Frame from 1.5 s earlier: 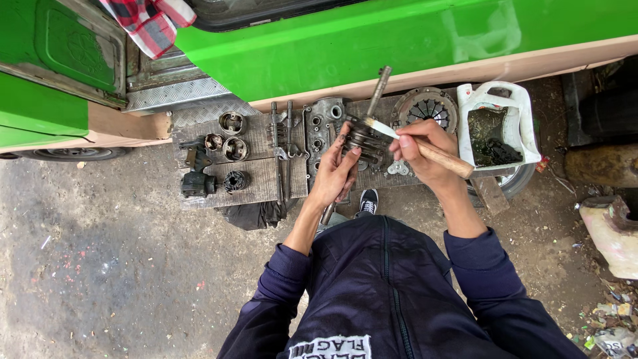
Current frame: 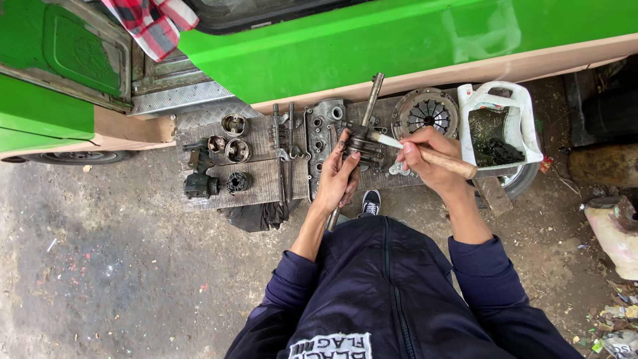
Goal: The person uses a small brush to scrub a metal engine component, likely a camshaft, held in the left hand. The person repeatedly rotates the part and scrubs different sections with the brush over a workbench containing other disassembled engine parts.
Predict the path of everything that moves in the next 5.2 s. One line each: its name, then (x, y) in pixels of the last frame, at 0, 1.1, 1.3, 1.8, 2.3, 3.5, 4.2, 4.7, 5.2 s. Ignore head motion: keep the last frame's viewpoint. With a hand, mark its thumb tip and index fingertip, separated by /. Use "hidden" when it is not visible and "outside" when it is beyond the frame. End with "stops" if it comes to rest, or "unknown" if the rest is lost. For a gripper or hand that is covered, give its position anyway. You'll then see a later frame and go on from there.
wooden-handled brush: (421, 154) (420, 148) (434, 150) (430, 153) (421, 151) (421, 147) (424, 146) (408, 146) (419, 144)
left hand: (356, 155)/(345, 128) (360, 159)/(353, 132) (361, 159)/(354, 131) (363, 158)/(356, 129) (362, 160)/(359, 133) (363, 157)/(362, 131) (362, 159)/(362, 133) (361, 157)/(356, 132) (360, 157)/(352, 131)
right hand: (403, 145)/(403, 144) (408, 144)/(407, 143) (418, 141)/(415, 142) (416, 144)/(415, 141) (408, 145)/(407, 144) (408, 142)/(405, 142) (406, 139)/(405, 142) (395, 140)/(399, 141) (403, 139)/(407, 143)

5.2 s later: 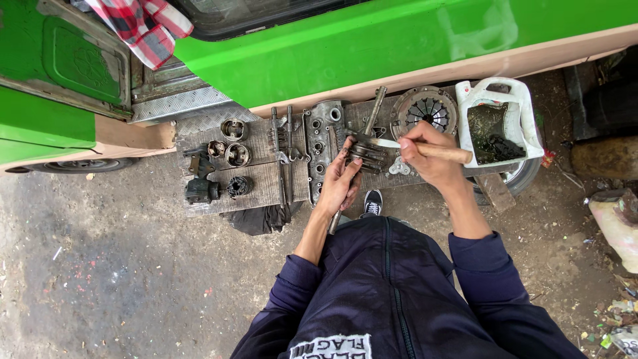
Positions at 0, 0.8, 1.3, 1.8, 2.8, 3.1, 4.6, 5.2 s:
metal shaft with forks: (362, 153) (358, 152) (364, 153) (361, 153) (369, 155) (362, 152) (367, 157) (373, 159)
wooden-handled brush: (416, 148) (415, 150) (428, 154) (426, 154) (409, 154) (424, 151) (437, 134) (432, 115)
left hand: (358, 161)/(350, 136) (354, 162)/(349, 136) (358, 164)/(352, 138) (356, 163)/(349, 137) (362, 164)/(356, 138) (357, 162)/(351, 136) (359, 166)/(362, 142) (365, 170)/(367, 144)
right hand: (400, 143)/(404, 146) (400, 146)/(401, 146) (411, 143)/(410, 146) (412, 144)/(411, 146) (398, 152)/(399, 150) (411, 147)/(410, 142) (414, 132)/(418, 125) (404, 121)/(404, 123)

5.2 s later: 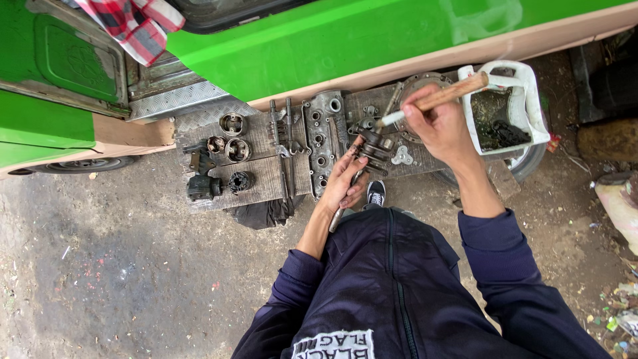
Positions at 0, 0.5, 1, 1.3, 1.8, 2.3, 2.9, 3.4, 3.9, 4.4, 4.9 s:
metal shaft with forks: (372, 150) (375, 150) (375, 149) (370, 149) (364, 149) (365, 148) (374, 152) (372, 151) (366, 147) (360, 146) (358, 146)
wooden-handled brush: (431, 102) (423, 97) (421, 111) (425, 109) (428, 113) (439, 105) (427, 112) (443, 113) (446, 108) (426, 128) (431, 122)
left hand: (364, 161)/(365, 134) (368, 162)/(369, 135) (367, 160)/(368, 133) (363, 160)/(363, 133) (356, 160)/(357, 132) (357, 159)/(359, 133) (366, 161)/(368, 136) (365, 162)/(367, 137) (359, 159)/(359, 133) (357, 158)/(349, 131) (354, 157)/(349, 131)
right hand: (402, 109)/(403, 110) (403, 110)/(401, 113) (399, 116)/(401, 116) (406, 117)/(405, 118) (409, 122)/(406, 121) (413, 112)/(410, 111) (405, 118)/(402, 115) (420, 117)/(415, 114) (422, 113)/(420, 112) (408, 131)/(406, 126) (412, 125)/(411, 121)

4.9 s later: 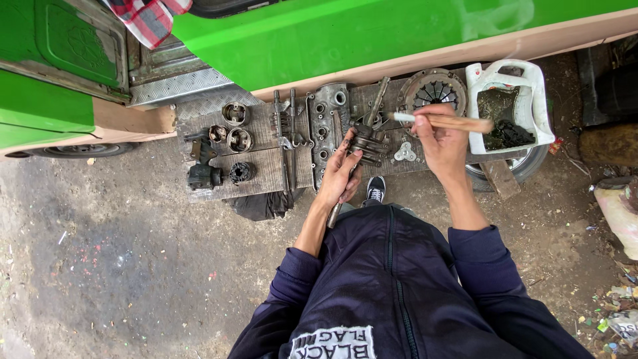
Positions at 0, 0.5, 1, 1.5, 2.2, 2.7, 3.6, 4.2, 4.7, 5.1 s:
wooden-handled brush: (439, 121) (437, 121) (420, 139) (428, 151) (470, 140) (430, 169) (403, 160) (410, 170) (411, 168) (417, 163)
left hand: (359, 154)/(353, 127) (361, 154)/(356, 126) (369, 157)/(351, 123) (371, 152)/(359, 118) (343, 144)/(360, 136) (339, 147)/(363, 150) (347, 149)/(374, 154) (343, 151)/(367, 156) (342, 148)/(360, 156) (339, 151)/(367, 148)
right hand: (419, 123)/(418, 119) (415, 122)/(413, 119) (397, 136)/(402, 125) (408, 144)/(415, 135) (456, 130)/(455, 126) (413, 165)/(414, 158) (387, 160)/(387, 152) (386, 165)/(390, 157) (389, 166)/(390, 158) (399, 164)/(398, 153)

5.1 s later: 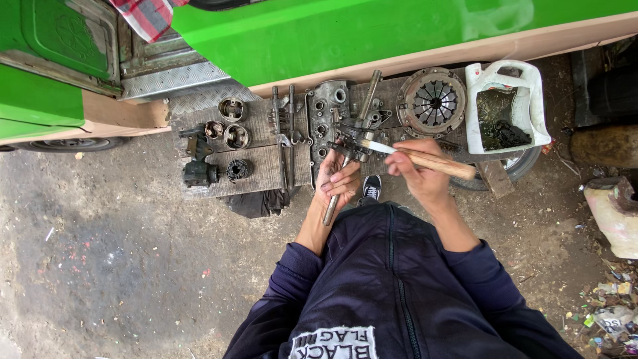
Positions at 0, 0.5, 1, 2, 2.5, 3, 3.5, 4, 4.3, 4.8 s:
wooden-handled brush: (415, 157) (400, 154) (405, 147) (422, 143) (399, 141) (405, 145) (416, 152) (420, 150) (423, 151) (428, 152)
left hand: (335, 144)/(363, 141) (340, 144)/(362, 147) (341, 147)/(364, 152) (339, 145)/(348, 144) (332, 139)/(341, 141) (333, 142)/(340, 137) (337, 142)/(348, 141) (334, 145)/(345, 139) (339, 144)/(354, 143) (340, 146)/(347, 153)
right hand: (396, 157)/(396, 146) (386, 156)/(388, 148) (385, 147)/(387, 141) (401, 139)/(403, 133) (383, 143)/(385, 135) (386, 144)/(386, 137) (399, 146)/(401, 141) (404, 145)/(404, 139) (406, 144)/(406, 140) (413, 144)/(413, 141)

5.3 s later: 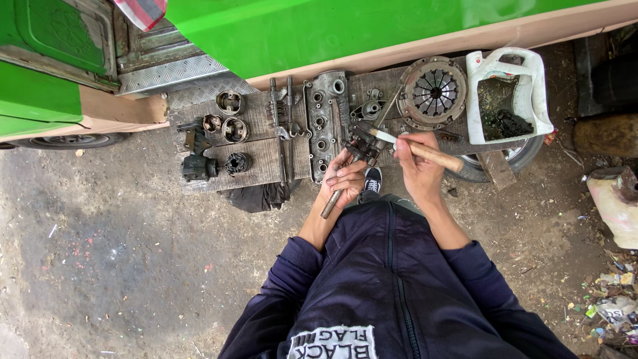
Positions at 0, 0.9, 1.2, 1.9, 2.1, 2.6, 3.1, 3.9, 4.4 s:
metal shaft with forks: (366, 143) (359, 140) (354, 137) (352, 137) (354, 137) (353, 139) (355, 140) (352, 135) (350, 135)
wooden-handled brush: (414, 148) (414, 158) (399, 148) (408, 153) (403, 151) (415, 154) (415, 147) (406, 151) (415, 151)
left hand: (347, 146)/(356, 148) (340, 144)/(344, 154) (332, 142)/(340, 152) (332, 142)/(337, 153) (335, 142)/(341, 151) (334, 143)/(340, 152) (336, 142)/(330, 162) (331, 139)/(337, 149) (332, 138)/(345, 147)
right hand: (399, 143)/(404, 138) (398, 151)/(400, 147) (387, 149)/(389, 142) (393, 151)/(393, 145) (386, 149)/(386, 143) (398, 148)/(397, 143) (399, 143)/(402, 138) (389, 147)/(389, 143) (397, 145)/(398, 141)

